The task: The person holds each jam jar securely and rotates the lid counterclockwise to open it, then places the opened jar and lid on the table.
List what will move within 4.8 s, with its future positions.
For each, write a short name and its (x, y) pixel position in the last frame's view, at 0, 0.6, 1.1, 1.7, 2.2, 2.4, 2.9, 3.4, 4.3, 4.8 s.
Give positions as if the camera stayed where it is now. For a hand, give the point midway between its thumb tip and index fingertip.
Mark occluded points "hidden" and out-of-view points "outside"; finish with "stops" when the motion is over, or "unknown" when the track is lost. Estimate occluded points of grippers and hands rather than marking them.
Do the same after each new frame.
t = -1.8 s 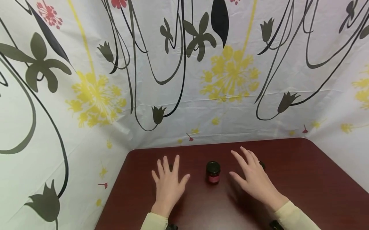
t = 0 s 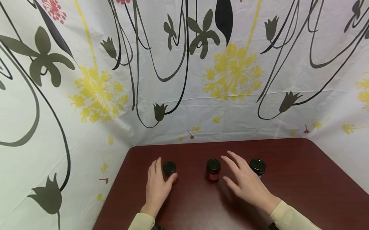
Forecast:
small glass jam jar with red label: (171, 172) (171, 172) (170, 173) (169, 173) (170, 173) (171, 172) (173, 171) (177, 171) (180, 171) (183, 171)
black jar lid: (170, 167) (170, 167) (170, 167) (170, 167) (170, 167) (171, 167) (174, 165) (178, 165) (181, 164) (186, 165)
left hand: (171, 166) (173, 170) (176, 172) (176, 172) (176, 171) (177, 171) (179, 170) (182, 170) (185, 170) (188, 170)

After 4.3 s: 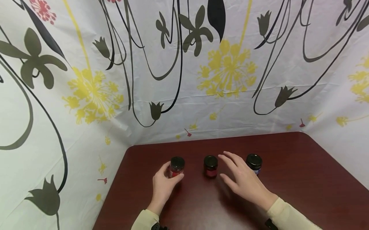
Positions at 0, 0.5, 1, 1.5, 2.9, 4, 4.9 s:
small glass jam jar with red label: (176, 169) (180, 169) (183, 170) (186, 171) (192, 174) (195, 174) (199, 175)
black jar lid: (178, 162) (182, 163) (185, 164) (189, 165) (195, 168) (198, 168) (202, 169)
left hand: (182, 168) (185, 168) (189, 169) (191, 171) (198, 173) (201, 174) (205, 175)

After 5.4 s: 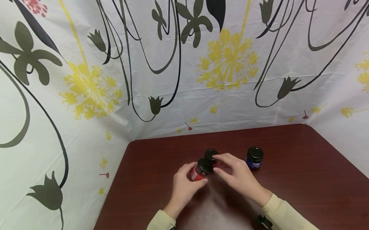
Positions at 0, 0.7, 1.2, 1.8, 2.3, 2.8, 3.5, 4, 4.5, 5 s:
small glass jam jar with red label: (201, 171) (203, 172) stops
black jar lid: (205, 165) (207, 166) (209, 167) (209, 169) (210, 170) (210, 169) stops
left hand: (207, 171) (209, 172) (210, 172) (211, 174) (212, 175) (212, 175) (212, 177) (213, 177) (215, 177) (213, 174)
right hand: (216, 164) (216, 166) (215, 168) (213, 171) (214, 171) (215, 170) (214, 171) (215, 171) (217, 170) (216, 167)

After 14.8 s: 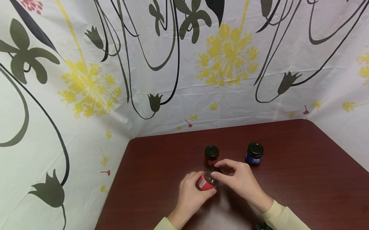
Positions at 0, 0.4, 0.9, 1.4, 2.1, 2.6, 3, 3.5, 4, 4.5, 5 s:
small glass jam jar with red label: (207, 181) (206, 181) (205, 180) (204, 180) (203, 179) (201, 178) (199, 177) (197, 177) (195, 177) stops
left hand: (216, 182) (214, 182) (213, 182) (212, 181) (209, 180) (207, 179) (206, 178) (204, 178) (201, 178) (200, 178) (198, 176)

